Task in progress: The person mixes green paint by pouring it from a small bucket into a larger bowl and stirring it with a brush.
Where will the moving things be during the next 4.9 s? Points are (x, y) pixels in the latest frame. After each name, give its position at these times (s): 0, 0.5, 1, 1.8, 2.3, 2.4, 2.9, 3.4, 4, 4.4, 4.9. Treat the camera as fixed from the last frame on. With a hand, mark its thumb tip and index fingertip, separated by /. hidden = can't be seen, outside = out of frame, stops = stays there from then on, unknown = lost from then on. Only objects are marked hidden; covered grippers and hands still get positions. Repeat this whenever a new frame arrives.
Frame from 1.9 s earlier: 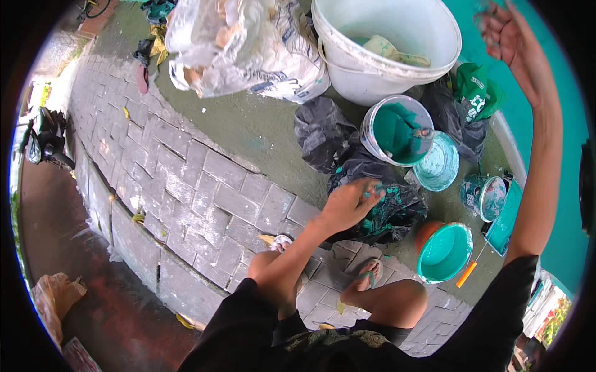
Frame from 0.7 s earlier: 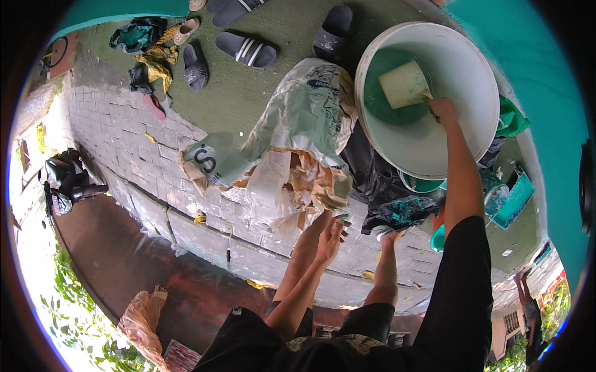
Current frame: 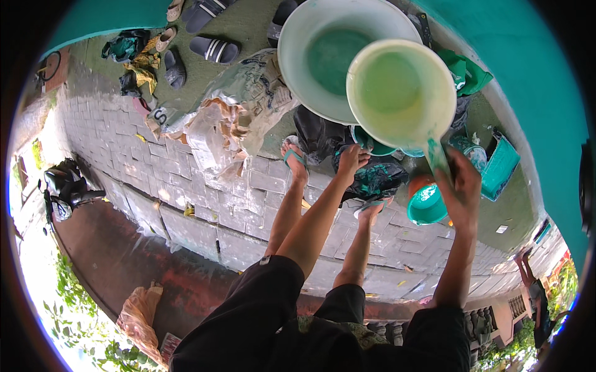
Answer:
cream plastic water dipper: (401, 94) (424, 156) (408, 153) (411, 153) (396, 154) (379, 157) (339, 163) (336, 152) (332, 152) (336, 152) (337, 153)
left hand: (357, 144)/(362, 145) (368, 125)/(374, 126) (365, 114)/(370, 117) (369, 119)/(373, 122) (372, 151)/(386, 158) (377, 169)/(390, 175) (366, 184)/(367, 190) (369, 179)/(367, 176) (364, 180)/(365, 182) (368, 182)/(369, 174) (365, 186)/(368, 181)
right hand: (437, 169)/(440, 147) (418, 204)/(425, 195) (398, 198)/(404, 188) (396, 198)/(403, 190) (390, 197)/(392, 192) (389, 201)/(385, 194) (384, 137)/(378, 140) (371, 127)/(368, 126) stops

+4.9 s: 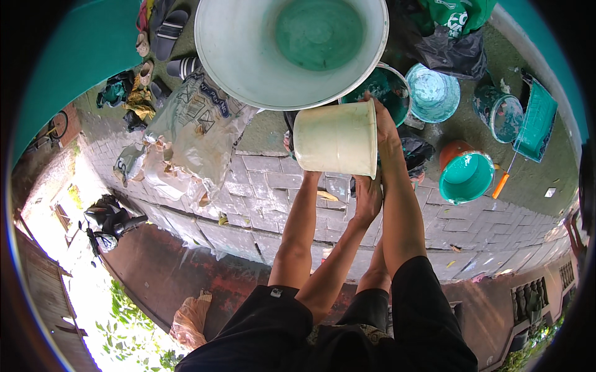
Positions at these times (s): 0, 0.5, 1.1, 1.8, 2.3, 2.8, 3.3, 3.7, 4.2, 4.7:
cream plastic water dipper: (336, 139) (347, 150) (243, 41) (327, 37) (327, 37) hidden hidden hidden hidden hidden
small paint-stained white bucket: (377, 92) (377, 92) (377, 92) (377, 92) (377, 92) (377, 92) (378, 96) (365, 88) (376, 95) (411, 118)
paint brush: (399, 93) (399, 93) (399, 93) (399, 93) (399, 93) (395, 87) (380, 87) (453, 156) (480, 184) (478, 180)
left hand: (373, 173)/(378, 165) (380, 188)/(377, 176) (256, 93)/(257, 109) (298, 217)/(284, 179) (278, 230)/(277, 231) (375, 119)/(342, 115) (365, 93)/(359, 90) (346, 86)/(343, 83) (354, 97)/(347, 93) (373, 121)/(365, 109)
right hand: (369, 92)/(359, 97) (376, 96)/(372, 102) (357, 101)/(356, 96) (280, 170)/(254, 169) (328, 228)/(320, 211) (397, 92)/(399, 75) (379, 88)/(380, 79) (476, 175)/(483, 153) (484, 188)/(487, 182) (477, 180)/(479, 173)

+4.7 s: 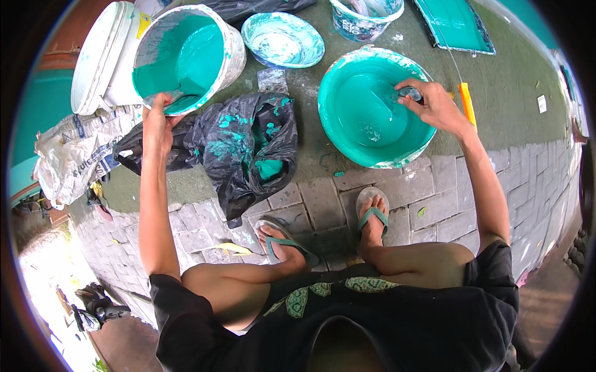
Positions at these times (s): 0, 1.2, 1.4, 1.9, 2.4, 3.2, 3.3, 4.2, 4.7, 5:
small paint-stained white bucket: (188, 60) (235, 43) (272, 41) (312, 35) (330, 41) (340, 50) (341, 50) (352, 54) stops
paint brush: (402, 96) (380, 112) (389, 98) (398, 109) (405, 94) (405, 92) (405, 93) (399, 97) (407, 101) (399, 102)
left hand: (168, 95)/(169, 92) (194, 74)/(188, 63) (224, 62)/(216, 46) (261, 47)/(240, 12) (274, 47)/(254, 3) (295, 54)/(277, 2) (297, 55)/(279, 1) (310, 62)/outside (313, 64)/(300, 3) (308, 72)/(289, 2)
right hand: (404, 102)/(400, 90) (383, 121)/(376, 107) (388, 103)/(384, 89) (395, 116)/(393, 105) (400, 98)/(400, 85) (401, 97)/(399, 84) (400, 97)/(398, 83) (395, 102)/(392, 88) (402, 103)/(401, 94) (396, 103)/(392, 89)

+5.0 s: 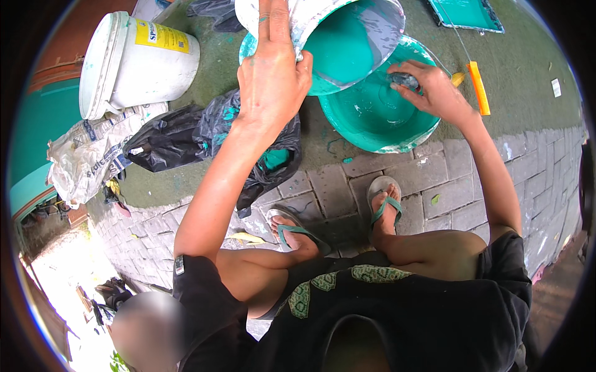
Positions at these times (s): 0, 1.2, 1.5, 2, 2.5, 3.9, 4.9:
paint brush: (399, 82) (388, 80) (408, 71) (409, 82) (410, 70) (406, 72) (392, 105)
left hand: (297, 58)/outside (298, 54)/outside (300, 53)/outside (306, 56)/outside (311, 64)/outside (284, 45)/outside (288, 45)/outside
right hand: (397, 84)/(392, 69) (388, 86)/(385, 71) (403, 76)/(403, 67) (407, 87)/(404, 78) (408, 76)/(405, 63) (404, 78)/(400, 65) (396, 111)/(390, 97)

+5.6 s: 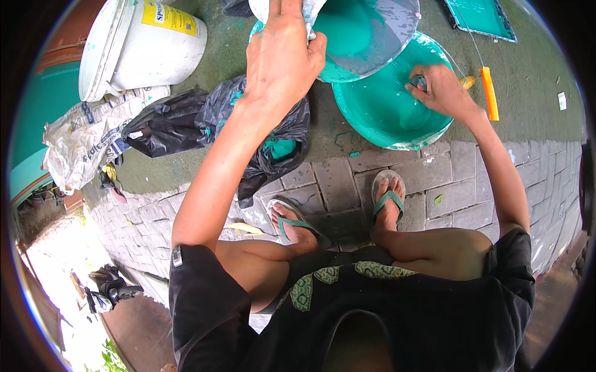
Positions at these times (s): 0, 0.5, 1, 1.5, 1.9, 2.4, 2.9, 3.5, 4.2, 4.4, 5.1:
small paint-stained white bucket: (348, 28) (350, 29) (348, 29) (348, 28) (348, 28) (347, 30) (348, 30) (347, 30) (336, 15) (339, 20) (338, 13)
paint brush: (416, 86) (415, 90) (416, 68) (403, 101) (400, 105) (405, 76) (416, 87) (420, 65) (417, 93) (427, 64) (417, 90)
right hand: (412, 87)/(415, 78) (410, 99)/(408, 88) (414, 73)/(411, 60) (406, 110)/(399, 97) (405, 113)/(398, 99) (404, 80)/(400, 65) (411, 91)/(413, 82) (418, 72)/(416, 58) (415, 102)/(411, 88) (420, 71)/(420, 59) (411, 91)/(413, 86)

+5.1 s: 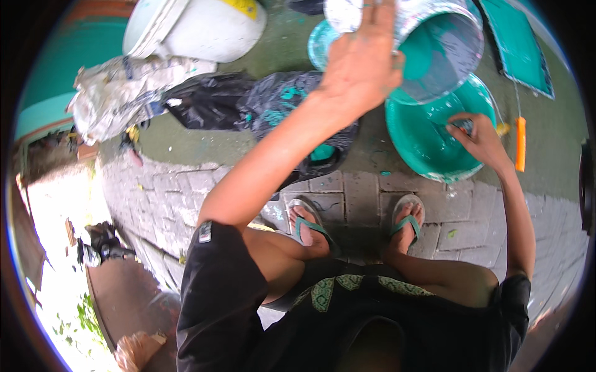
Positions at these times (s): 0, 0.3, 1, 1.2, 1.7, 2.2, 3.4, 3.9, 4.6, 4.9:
small paint-stained white bucket: (414, 42) (401, 33) (402, 30) (411, 36) (411, 40) (412, 43) (389, 28) (380, 26) (374, 26) (373, 28)
paint brush: (458, 127) (484, 110) (440, 129) (449, 135) (449, 141) (455, 110) (478, 125) (472, 118) (475, 129) (488, 119)
left hand: (382, 53)/outside (395, 60)/(386, 3) (395, 57)/(386, 1) (391, 57)/outside (388, 53)/outside (387, 55)/outside (412, 57)/(396, 2) (404, 61)/(383, 4) (400, 59)/(380, 5) (400, 60)/(378, 5)
right hand: (453, 127)/(455, 122) (477, 108)/(476, 101) (442, 136)/(438, 122) (448, 143)/(445, 130) (449, 149)/(445, 134) (454, 116)/(452, 101) (466, 124)/(467, 121) (463, 120)/(467, 112) (465, 124)/(467, 126) (480, 115)/(482, 110)

